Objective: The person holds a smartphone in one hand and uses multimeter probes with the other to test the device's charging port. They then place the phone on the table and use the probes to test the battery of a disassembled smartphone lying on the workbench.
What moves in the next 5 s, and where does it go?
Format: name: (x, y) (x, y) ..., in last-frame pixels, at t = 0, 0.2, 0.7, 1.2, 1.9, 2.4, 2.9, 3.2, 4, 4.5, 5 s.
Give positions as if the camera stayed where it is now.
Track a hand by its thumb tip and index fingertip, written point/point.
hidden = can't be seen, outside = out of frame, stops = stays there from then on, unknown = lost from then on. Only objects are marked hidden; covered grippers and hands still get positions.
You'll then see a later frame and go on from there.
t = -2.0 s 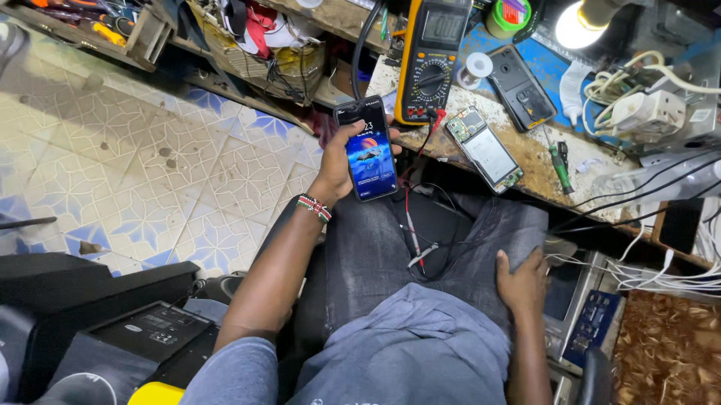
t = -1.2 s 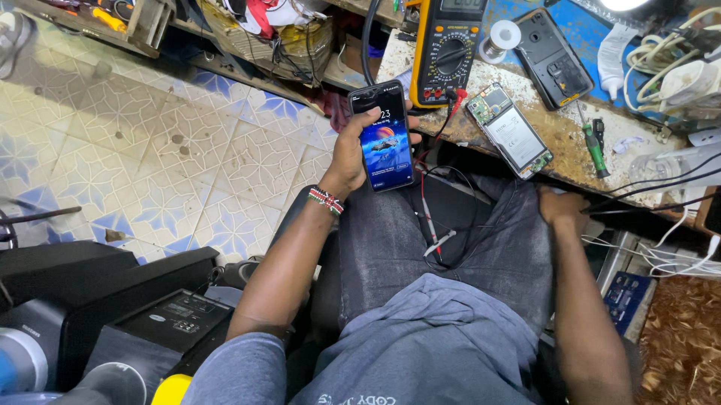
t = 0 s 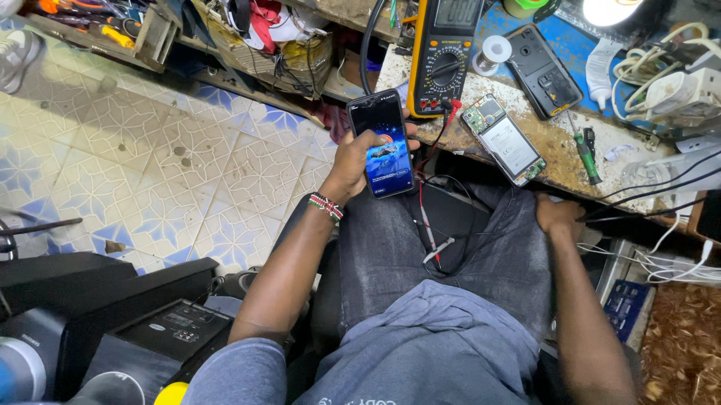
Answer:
left hand: (391, 148)/(407, 122) (388, 149)/(406, 122) (388, 149)/(405, 121) (386, 146)/(406, 121) (381, 137)/(406, 120) (377, 130)/(406, 118) (354, 113)/(403, 117) (349, 109)/(404, 116) (353, 111)/(401, 115) (359, 113)/(400, 114) (361, 113)/(399, 113)
right hand: (541, 202)/(568, 216) (542, 202)/(567, 215) (541, 203)/(571, 215) (542, 202)/(570, 216) (542, 203)/(565, 217) (557, 199)/(569, 215) (562, 211)/(564, 226) (562, 205)/(565, 223) (557, 206)/(563, 219) (556, 193)/(562, 204) (552, 196)/(570, 201)

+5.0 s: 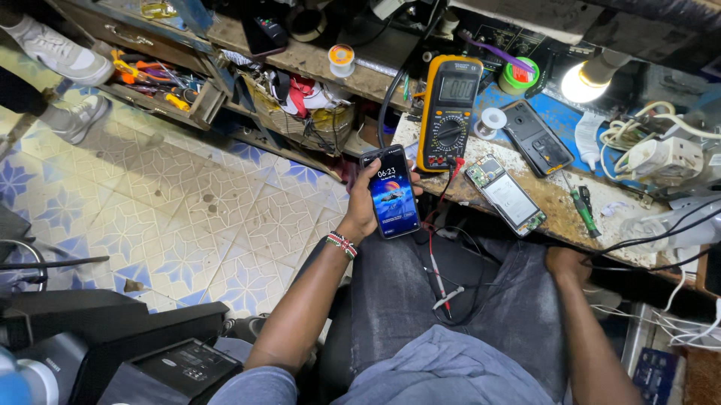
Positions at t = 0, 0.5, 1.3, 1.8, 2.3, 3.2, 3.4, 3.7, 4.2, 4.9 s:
left hand: (379, 167)/(412, 169) (381, 170)/(412, 170) (383, 169)/(412, 167) (383, 169)/(412, 168) (380, 168)/(413, 169) (382, 169)/(413, 168) (381, 168)/(413, 168) (383, 170)/(414, 169) (397, 182)/(413, 170) (398, 187)/(413, 170)
right hand: (558, 251)/(577, 258) (557, 245)/(577, 256) (559, 252)/(569, 261) (559, 255)/(565, 268) (559, 250)/(567, 260) (561, 246)/(568, 259) (561, 247)/(568, 258) (560, 248)/(569, 258) (560, 246)/(572, 253) (558, 245)/(574, 255)

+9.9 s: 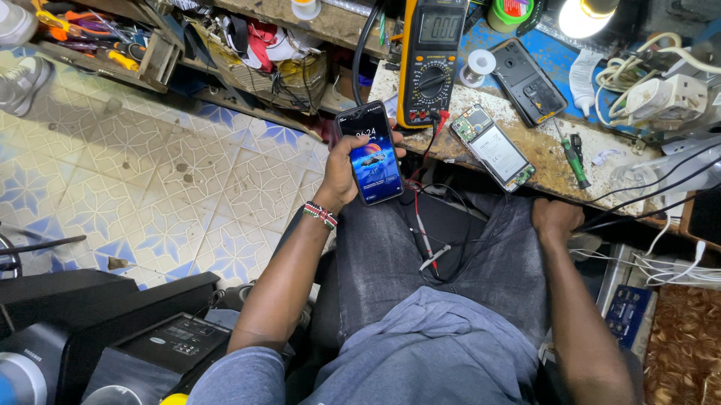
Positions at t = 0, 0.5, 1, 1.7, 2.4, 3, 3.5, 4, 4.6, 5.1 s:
smartphone with blue lock screen: (371, 152) (370, 152) (371, 152) (370, 152) (370, 151) (371, 152) (370, 154) (368, 152) (355, 146) (349, 144)
left hand: (369, 147)/(395, 127) (369, 147)/(395, 127) (369, 146)/(395, 128) (370, 146)/(395, 128) (370, 144)/(394, 128) (369, 153)/(395, 130) (365, 155)/(395, 129) (364, 144)/(391, 127) (342, 132)/(368, 117) (313, 117)/(367, 107)

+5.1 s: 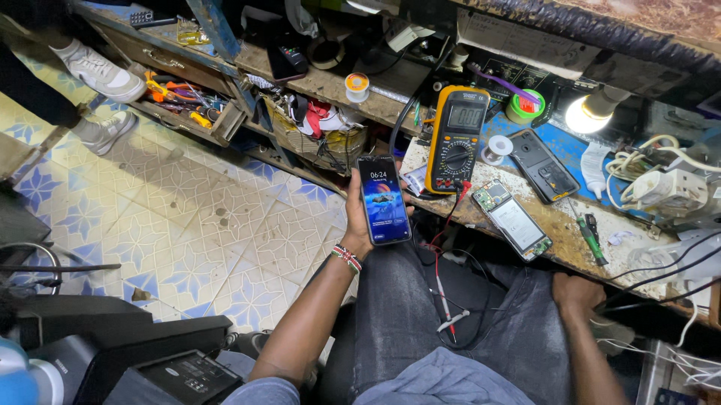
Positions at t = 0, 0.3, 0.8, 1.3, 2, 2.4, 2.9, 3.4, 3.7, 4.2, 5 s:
smartphone with blue lock screen: (383, 201) (379, 200) (381, 201) (390, 203) (390, 187) (395, 171) (499, 249) (540, 244) (573, 175) (561, 178) (577, 193)
gray multimeter probe with red tip: (445, 306) (445, 306) (445, 306) (445, 306) (445, 306) (445, 306) (445, 306) (445, 306) (445, 306) (442, 279) (446, 290)
gray multimeter probe with black tip: (453, 321) (453, 321) (453, 321) (453, 321) (453, 321) (453, 321) (453, 321) (453, 321) (453, 321) (453, 321) (473, 324)
left hand: (356, 177)/(401, 173) (353, 177)/(397, 171) (354, 179)/(403, 172) (365, 182)/(411, 178) (364, 172)/(406, 166) (371, 160)/(412, 145) (471, 223)/(522, 245) (515, 239)/(530, 233) (504, 237)/(510, 235) (478, 276)/(465, 276) (479, 289)/(471, 294)
right hand: (564, 278)/(578, 273) (564, 277)/(579, 272) (570, 281)/(576, 293) (569, 276)/(574, 283) (545, 281)/(559, 288) (545, 297)/(555, 282) (558, 305)/(536, 304) (531, 283)/(568, 248) (559, 208)/(597, 187) (547, 202)/(583, 179) (491, 305)/(491, 299)

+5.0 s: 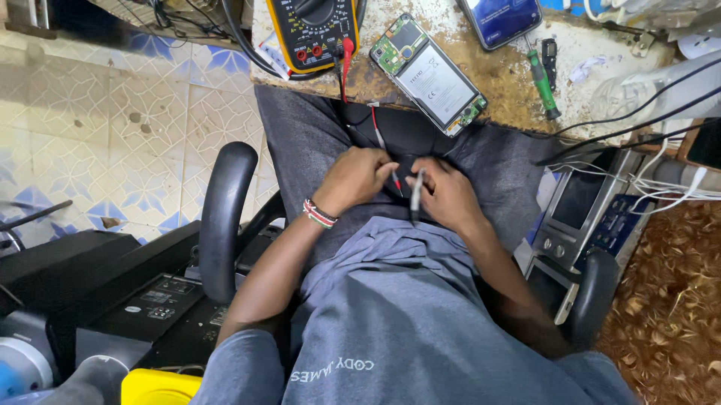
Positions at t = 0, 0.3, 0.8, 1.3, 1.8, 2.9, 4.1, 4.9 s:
gray multimeter probe with red tip: (386, 159) (385, 145) (407, 144) (367, 192) (351, 125) (354, 103) stops
gray multimeter probe with black tip: (417, 191) (443, 178) (434, 172) (436, 172) (437, 182) (507, 105) (472, 82) (473, 87)
left hand: (398, 173)/(393, 178) (390, 143)/(388, 157) (416, 176)/(417, 189) (406, 219)/(424, 210) (394, 108)/(401, 84) (388, 74)/(391, 60) stops
right hand: (415, 186)/(417, 178) (423, 168)/(421, 159) (426, 166)/(418, 138) (424, 168)/(422, 146) (421, 170)/(417, 157) (473, 86)/(472, 68) (431, 78)/(444, 40) (437, 80)/(434, 52)

